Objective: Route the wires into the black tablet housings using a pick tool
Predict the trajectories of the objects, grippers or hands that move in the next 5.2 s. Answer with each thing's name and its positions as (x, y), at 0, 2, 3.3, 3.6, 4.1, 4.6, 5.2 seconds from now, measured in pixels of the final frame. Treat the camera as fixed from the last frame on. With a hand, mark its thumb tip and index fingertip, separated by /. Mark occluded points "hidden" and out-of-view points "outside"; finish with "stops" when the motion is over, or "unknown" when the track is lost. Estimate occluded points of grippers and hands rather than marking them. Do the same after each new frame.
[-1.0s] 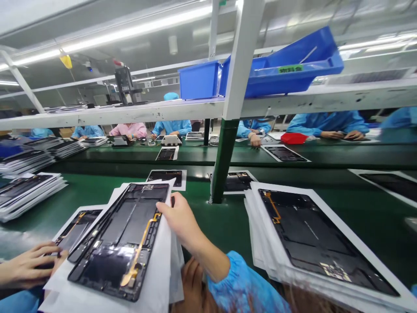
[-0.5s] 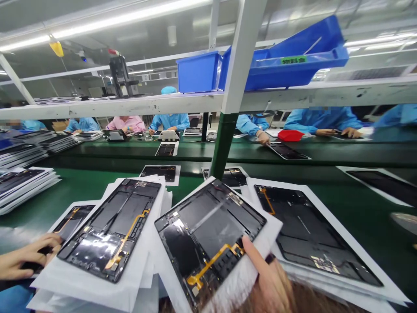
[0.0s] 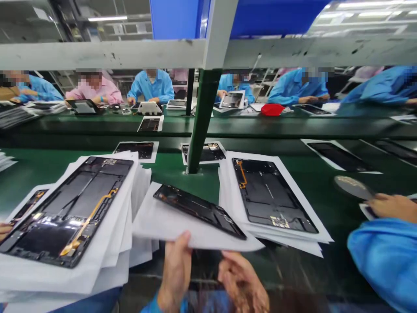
black tablet housing: (199, 211) (198, 233) (196, 232) (192, 226) stops
white foam sheet: (189, 223) (193, 239) (192, 231) (188, 226) (187, 226) (187, 226) (190, 224)
black pick tool: hidden (230, 248) (228, 240) (224, 238) (224, 238) (219, 238) (232, 241)
left hand: (180, 222)/(176, 211) (188, 236)/(190, 229) (184, 227)/(180, 221) (182, 227)/(173, 209) (179, 223)/(179, 220) (176, 236)/(167, 215) (195, 269)/(203, 259)
right hand: (218, 266)/(214, 251) (224, 243)/(219, 231) (221, 232)/(217, 238) (217, 232)/(212, 227) (219, 230)/(212, 223) (216, 231)/(213, 223) (231, 239)/(221, 235)

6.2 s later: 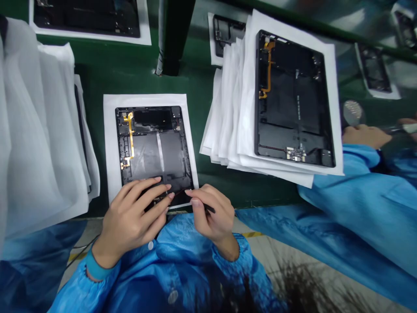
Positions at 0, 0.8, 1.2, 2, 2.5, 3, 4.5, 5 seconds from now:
black pick tool: (204, 204) (199, 202) (205, 204) (206, 207) (204, 205) (201, 210) (206, 199) (202, 192)
left hand: (161, 208)/(174, 196) (165, 206)/(177, 193) (166, 206)/(181, 193) (167, 204)/(181, 191) (164, 207)/(175, 196) (165, 205)/(178, 193) (169, 203)/(180, 190) (168, 204)/(177, 193)
right hand: (194, 199)/(185, 194) (192, 204)/(185, 193) (199, 198)/(191, 189) (198, 202)/(191, 192) (196, 199)/(187, 193) (192, 204)/(184, 198) (197, 194)/(189, 191) (194, 188)/(185, 190)

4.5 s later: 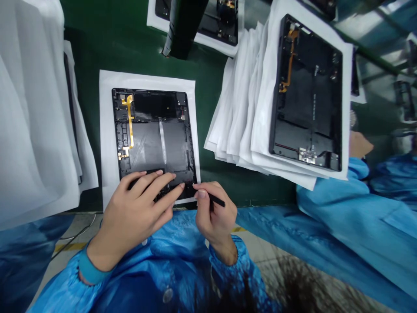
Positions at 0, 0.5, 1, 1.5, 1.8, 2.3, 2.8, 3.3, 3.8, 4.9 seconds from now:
black pick tool: (211, 197) (208, 189) (209, 185) (210, 186) (210, 187) (203, 199) (202, 197) (201, 196) (200, 199) (201, 196)
left hand: (170, 199)/(182, 185) (168, 200)/(180, 189) (165, 203)/(173, 196) stops
right hand: (201, 191)/(193, 187) (198, 184)/(189, 186) (199, 182)/(190, 186) (199, 182)/(191, 186) (199, 183)/(190, 187) (192, 194)/(182, 196) (190, 192)/(181, 195) stops

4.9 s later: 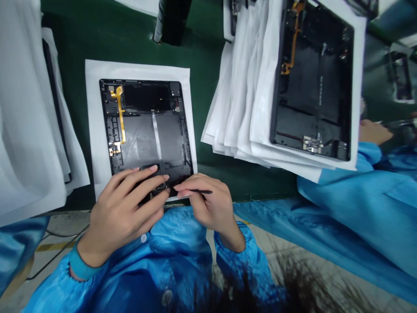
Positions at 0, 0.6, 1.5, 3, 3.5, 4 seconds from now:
black pick tool: (196, 191) (194, 191) (195, 176) (206, 166) (212, 166) (214, 171)
left hand: (162, 201)/(169, 192) (163, 199)/(168, 192) (162, 197)/(169, 191) (166, 195)/(179, 182) stops
right hand: (184, 188)/(175, 191) (182, 187)/(174, 192) (183, 178)/(179, 187) (194, 167)/(188, 175) (198, 167)/(192, 172) (201, 170)/(193, 174)

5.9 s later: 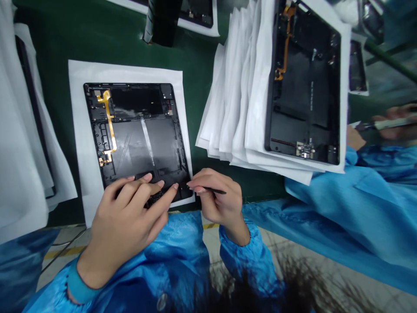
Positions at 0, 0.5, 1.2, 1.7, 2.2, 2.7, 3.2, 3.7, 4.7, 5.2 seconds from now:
black pick tool: (210, 190) (209, 192) (207, 190) (204, 189) (204, 186) (200, 190) (198, 191) (199, 190) (190, 198) (193, 193)
left hand: (163, 204)/(175, 187) (162, 202)/(175, 187) (162, 202)/(174, 189) (163, 203)/(174, 189) (155, 210)/(165, 200) (157, 211)/(164, 202) (155, 209)/(164, 202) (157, 209)/(163, 202) (149, 209)/(159, 195) (154, 211)/(165, 201)
right hand: (199, 186)/(188, 190) (198, 188)/(189, 192) (194, 187)/(185, 190) (193, 185)/(181, 189) (193, 183)/(183, 191) (190, 185)/(179, 192) (187, 186)/(177, 193) (187, 186)/(178, 193) (177, 196)/(167, 202) (181, 190)/(171, 196)

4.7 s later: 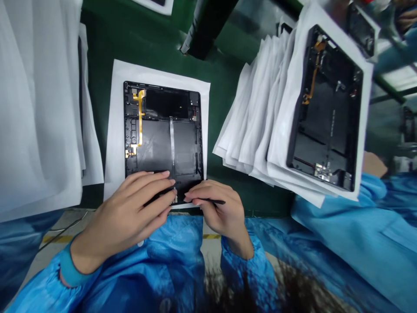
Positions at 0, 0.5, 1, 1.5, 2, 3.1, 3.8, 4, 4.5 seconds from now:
black pick tool: (208, 200) (211, 196) (223, 187) (231, 184) (151, 217) (142, 215) stops
left hand: (165, 205)/(177, 194) (169, 208)/(180, 200) (169, 208)/(181, 201) (115, 205)/(128, 192) (107, 202)/(117, 193) (113, 211)/(123, 214) (117, 209)/(121, 212) stops
right hand: (194, 197)/(186, 201) (198, 192)/(189, 196) (211, 183)/(201, 187) (223, 179)/(212, 181) (148, 206)/(125, 196) (133, 204)/(116, 201) stops

